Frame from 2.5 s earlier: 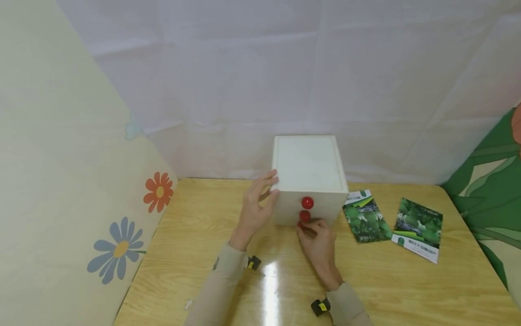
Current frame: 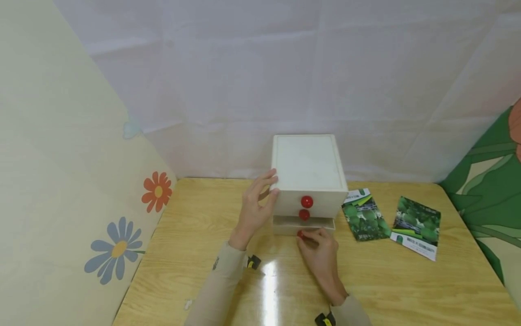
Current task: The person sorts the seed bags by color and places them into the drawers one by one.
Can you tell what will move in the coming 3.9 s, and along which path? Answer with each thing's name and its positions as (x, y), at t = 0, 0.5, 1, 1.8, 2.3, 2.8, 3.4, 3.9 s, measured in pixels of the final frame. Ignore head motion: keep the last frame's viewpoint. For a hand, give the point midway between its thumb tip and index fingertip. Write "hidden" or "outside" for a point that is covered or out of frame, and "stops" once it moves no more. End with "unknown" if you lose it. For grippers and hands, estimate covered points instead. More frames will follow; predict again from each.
white bottom drawer with red knob: (303, 225) (303, 227) (303, 230) (304, 234) (304, 236) (304, 240) (305, 242) (305, 244)
right hand: (304, 239) (303, 242) (304, 248) (304, 255) (305, 262) (305, 268) (304, 274) (305, 279)

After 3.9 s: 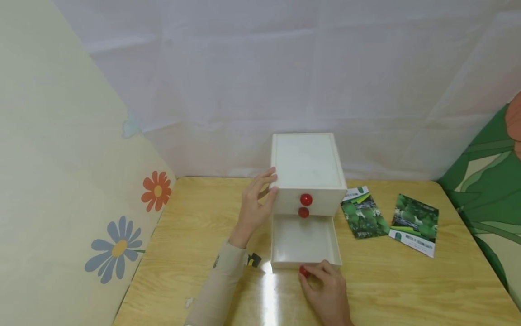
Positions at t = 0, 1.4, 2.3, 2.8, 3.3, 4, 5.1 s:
left hand: (279, 184) (279, 183) (274, 201) (321, 230) (355, 235) (385, 244) (413, 255)
right hand: (305, 276) (304, 284) (334, 261) (377, 227) (403, 208) (419, 201) (432, 197)

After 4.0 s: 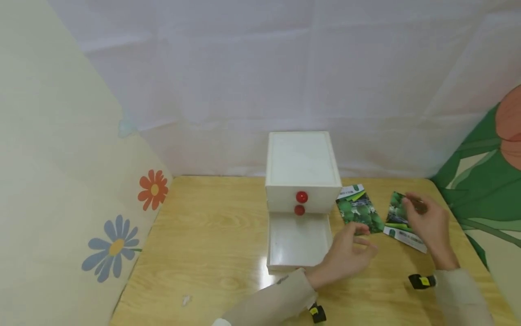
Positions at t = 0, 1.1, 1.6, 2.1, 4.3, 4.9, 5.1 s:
left hand: (379, 240) (405, 251) unknown
right hand: (412, 198) (425, 194) (425, 198) (425, 206) (430, 207) (434, 210) (435, 212)

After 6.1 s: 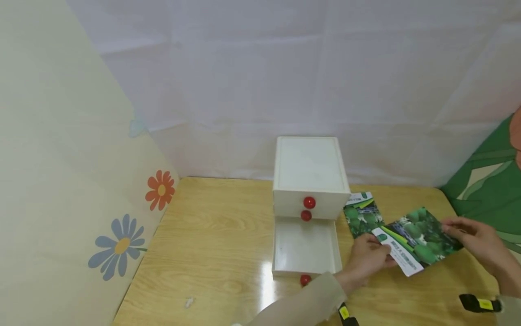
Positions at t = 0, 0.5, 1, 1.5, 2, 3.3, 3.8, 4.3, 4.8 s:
green seed bag with white header: (418, 240) (414, 244) (405, 245) (394, 248) (388, 248) (366, 247) (356, 247) (345, 246) (336, 247)
left hand: (393, 248) (386, 247) (374, 244) (364, 244) (357, 245) (337, 241) (326, 241) (316, 242) (307, 242)
right hand: (448, 225) (445, 231) (435, 234) (425, 238) (419, 240) (400, 242) (389, 242) (378, 243) (368, 244)

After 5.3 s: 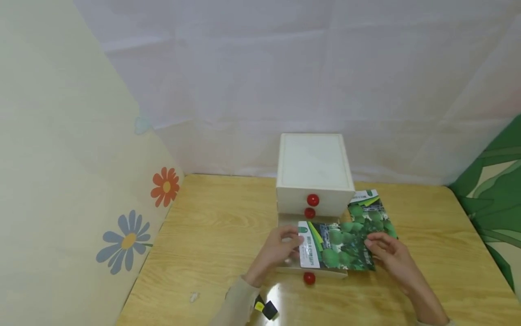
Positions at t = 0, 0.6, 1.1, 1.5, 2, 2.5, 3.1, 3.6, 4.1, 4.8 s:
green seed bag with white header: (335, 245) (324, 245) (315, 244) (311, 240) (310, 235) stops
left hand: (306, 238) (295, 239) (287, 238) (284, 237) (282, 236) (282, 235) (285, 234) (298, 235) (330, 245) (375, 254)
right hand: (369, 243) (359, 252) (351, 250) (346, 248) (344, 245) (343, 241) (347, 240) (358, 226) (368, 207) (370, 194)

